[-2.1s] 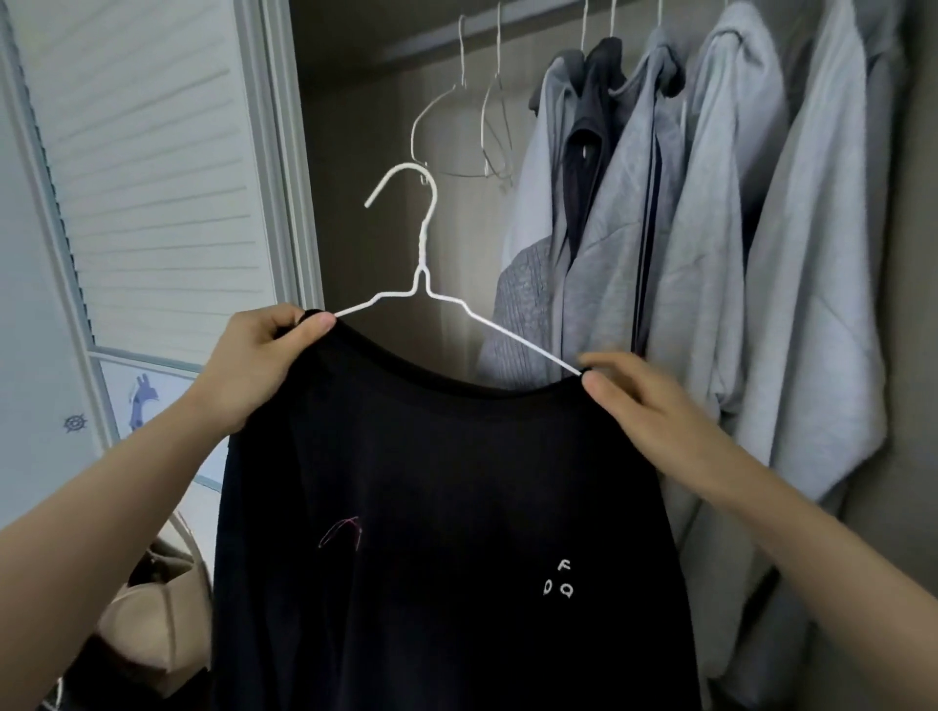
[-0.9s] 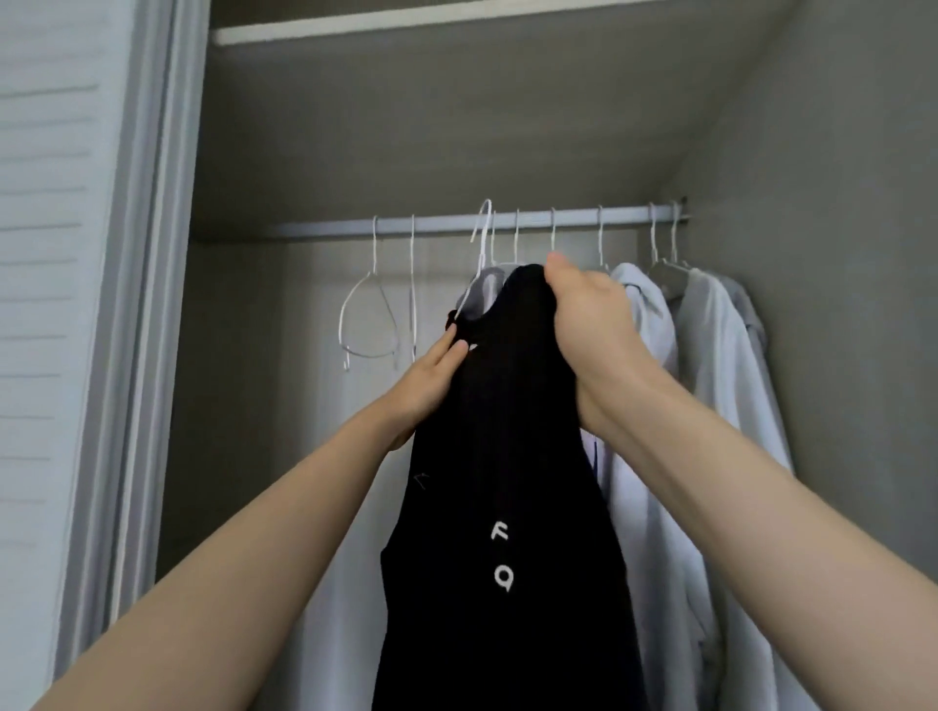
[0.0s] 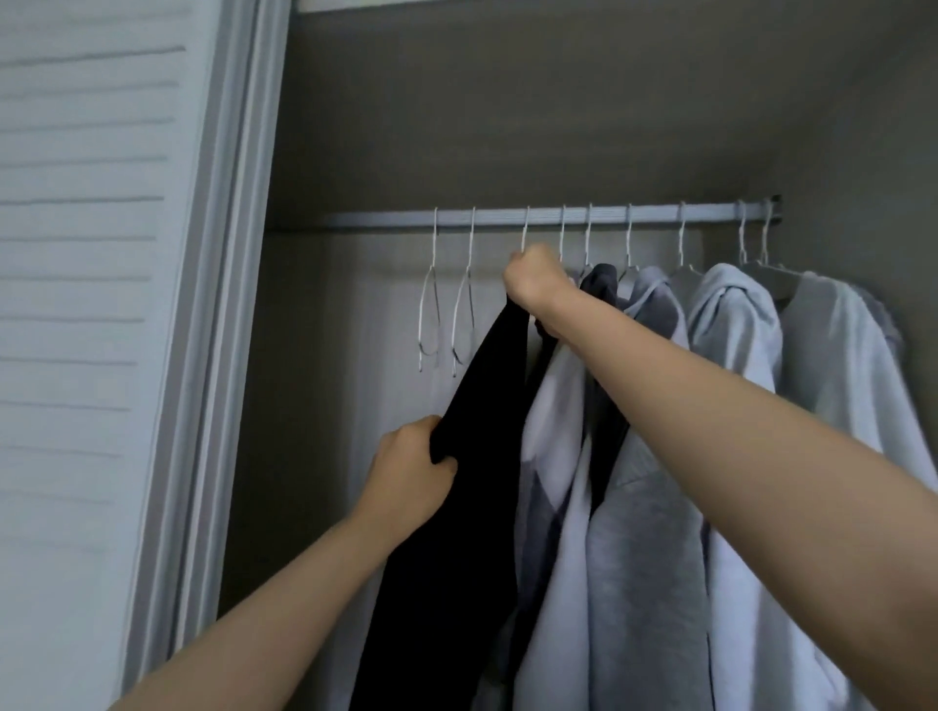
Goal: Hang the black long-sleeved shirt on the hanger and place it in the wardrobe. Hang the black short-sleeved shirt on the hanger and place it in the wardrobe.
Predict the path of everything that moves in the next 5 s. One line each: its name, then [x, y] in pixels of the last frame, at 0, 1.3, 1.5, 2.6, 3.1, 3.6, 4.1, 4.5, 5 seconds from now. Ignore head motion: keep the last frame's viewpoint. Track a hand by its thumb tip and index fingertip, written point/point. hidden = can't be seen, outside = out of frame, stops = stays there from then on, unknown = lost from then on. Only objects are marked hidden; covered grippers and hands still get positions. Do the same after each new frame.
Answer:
black long-sleeved shirt: [457, 542] outside stops
right hand: [516, 269]/[508, 286] outside unknown

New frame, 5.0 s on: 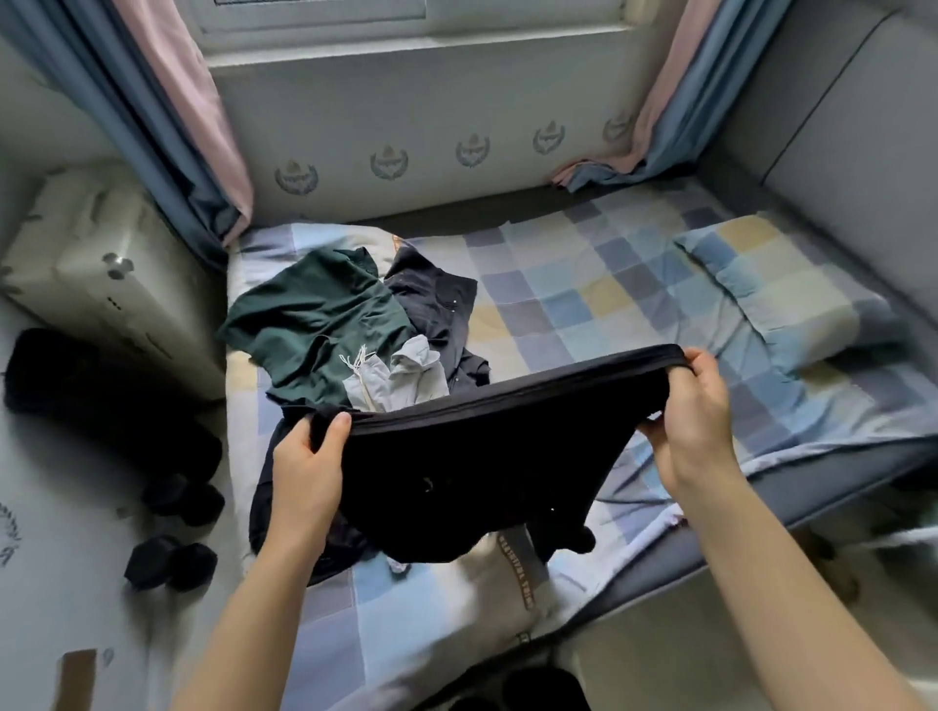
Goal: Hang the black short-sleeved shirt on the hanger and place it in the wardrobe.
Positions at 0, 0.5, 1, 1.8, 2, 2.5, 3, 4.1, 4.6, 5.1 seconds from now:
black short-sleeved shirt with print: [484, 462] [564, 513] [836, 616] outside outside outside hidden hidden hidden hidden
left hand: [343, 411]/[356, 415] [450, 465]/[464, 522] [675, 494]/[676, 495] outside outside unknown
right hand: [662, 366]/[661, 362] [784, 305]/[774, 315] outside outside outside unknown

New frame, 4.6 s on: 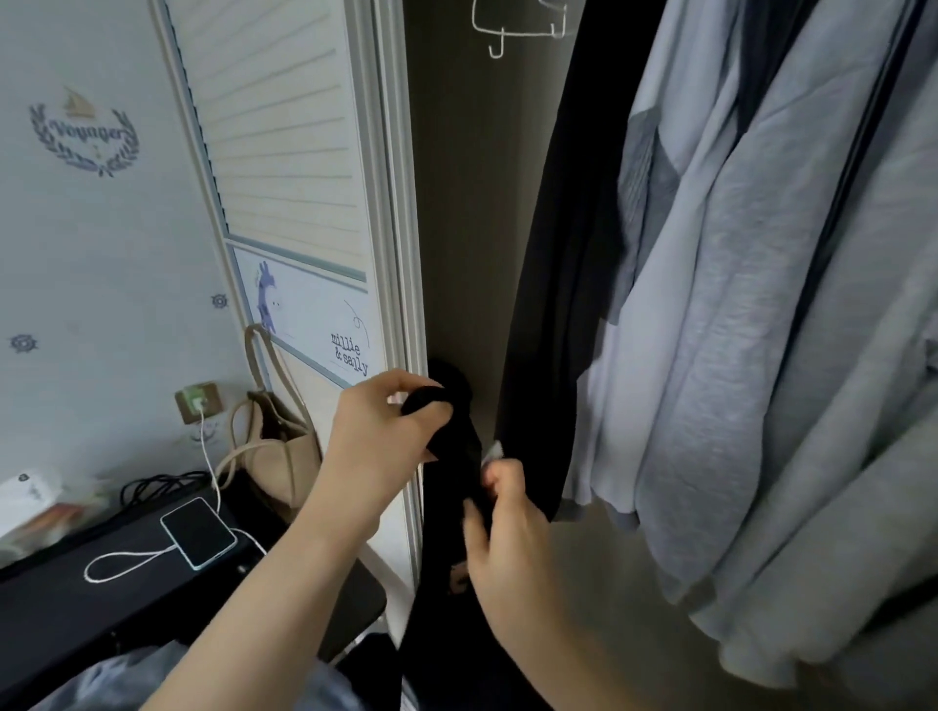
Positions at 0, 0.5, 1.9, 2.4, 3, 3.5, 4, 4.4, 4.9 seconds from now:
black short-sleeved shirt with print: [454, 586] [483, 480] [412, 280] [416, 259] [412, 294] [423, 371] [441, 473] [492, 528] [536, 533]
white wire hanger: [554, 15] [554, 15] [554, 15] outside outside [515, 83] [718, 307] [685, 384] [785, 351]
left hand: [438, 405]/[443, 394] [460, 378]/[450, 387] [441, 104]/[430, 134] [439, 147]/[429, 171] [444, 153]/[431, 178] [451, 191]/[443, 220] [453, 252]/[437, 268] [570, 247]/[579, 261] [610, 126]/[535, 210]
right hand: [459, 500]/[472, 484] [488, 355]/[477, 375] outside [549, 12]/outside outside [612, 146]/[564, 182] outside outside/[907, 543] outside

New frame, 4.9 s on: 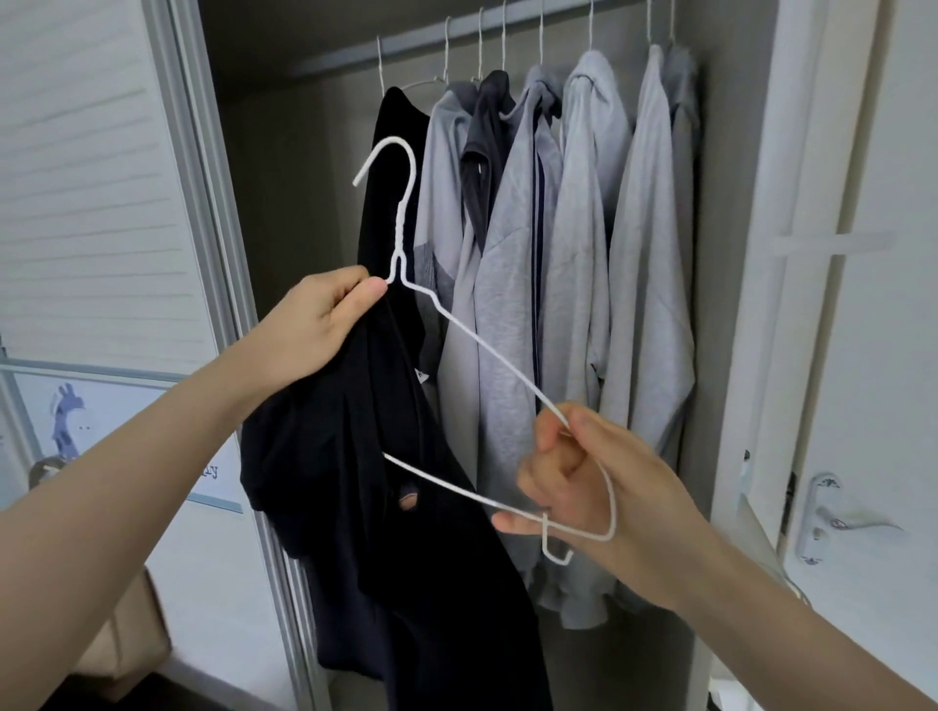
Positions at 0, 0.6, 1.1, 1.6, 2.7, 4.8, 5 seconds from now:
black short-sleeved shirt with print: [388, 520] [298, 555] [277, 569] [388, 645] [364, 552] [360, 278] [378, 272]
white wire hanger: [447, 374] [412, 372] [304, 353] [374, 382] [352, 335] [366, 76] [378, 77]
left hand: [386, 278]/[354, 321] [342, 250]/[337, 305] [253, 292]/[243, 341] [356, 353]/[314, 399] [285, 367]/[258, 405] [315, 164]/[350, 176] [349, 239]/[350, 202]
right hand: [554, 418]/[535, 454] [416, 559]/[374, 501] [474, 541]/[483, 525] [489, 406]/[480, 415] [503, 352]/[484, 346] [325, 111]/[350, 102] [347, 113]/[373, 101]

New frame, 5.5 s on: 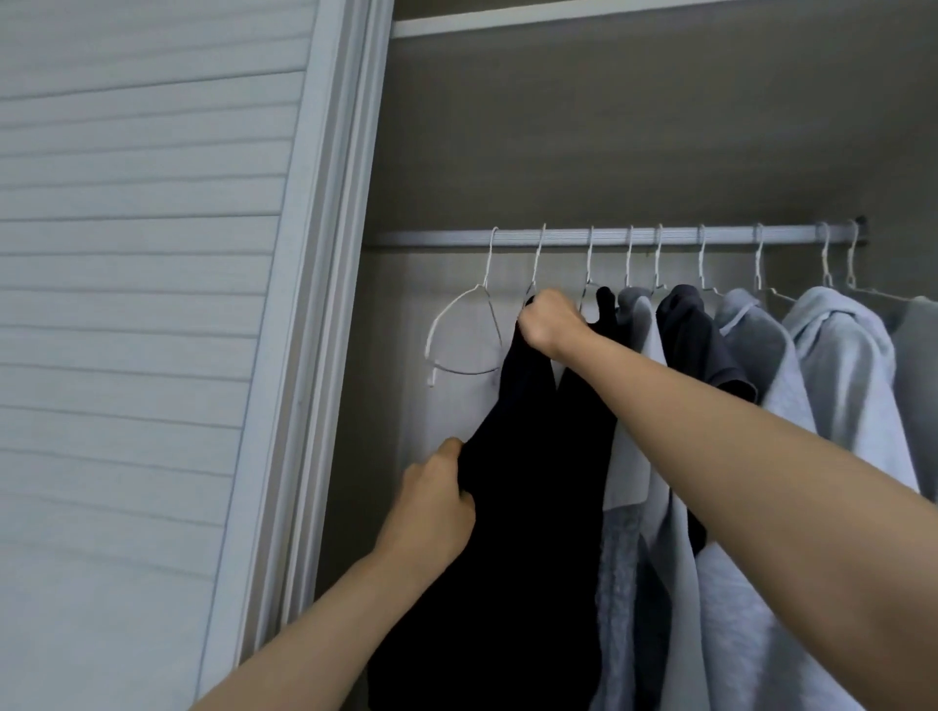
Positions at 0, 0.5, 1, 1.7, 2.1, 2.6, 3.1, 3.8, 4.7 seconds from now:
black short-sleeved shirt with print: [498, 535] [558, 630] hidden hidden hidden hidden hidden hidden hidden
left hand: [451, 485]/[468, 479] [452, 562]/[467, 529] outside unknown
right hand: [533, 316]/[536, 327] [515, 392]/[522, 338] outside/[544, 661] unknown

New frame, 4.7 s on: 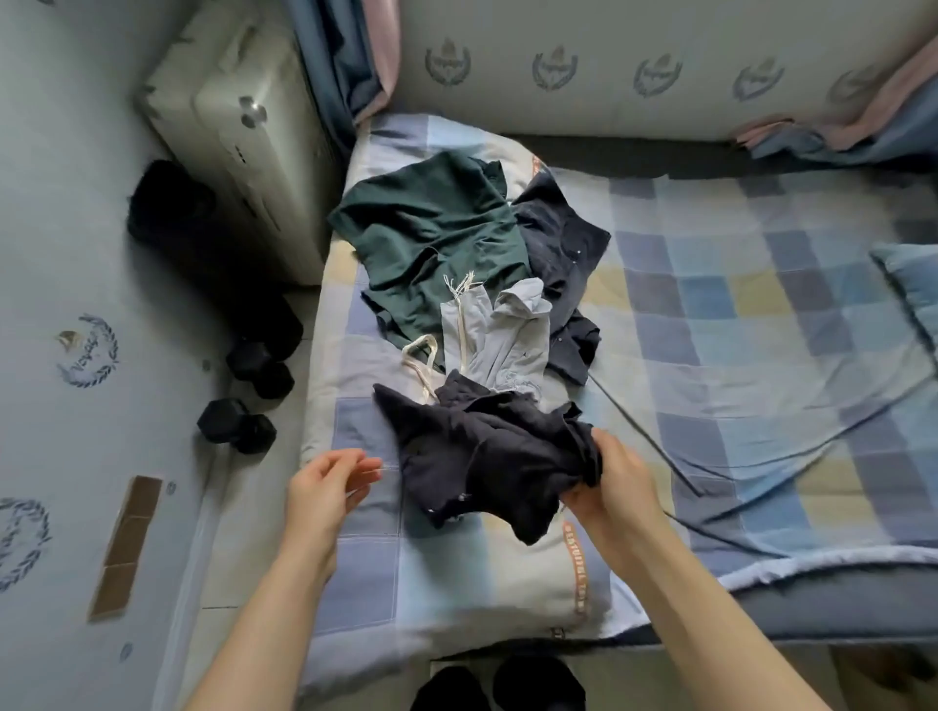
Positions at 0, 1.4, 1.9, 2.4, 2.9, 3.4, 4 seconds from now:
black short-sleeved shirt: [491, 454] outside hidden hidden hidden hidden hidden
right hand: [579, 437]/[570, 443] outside unknown

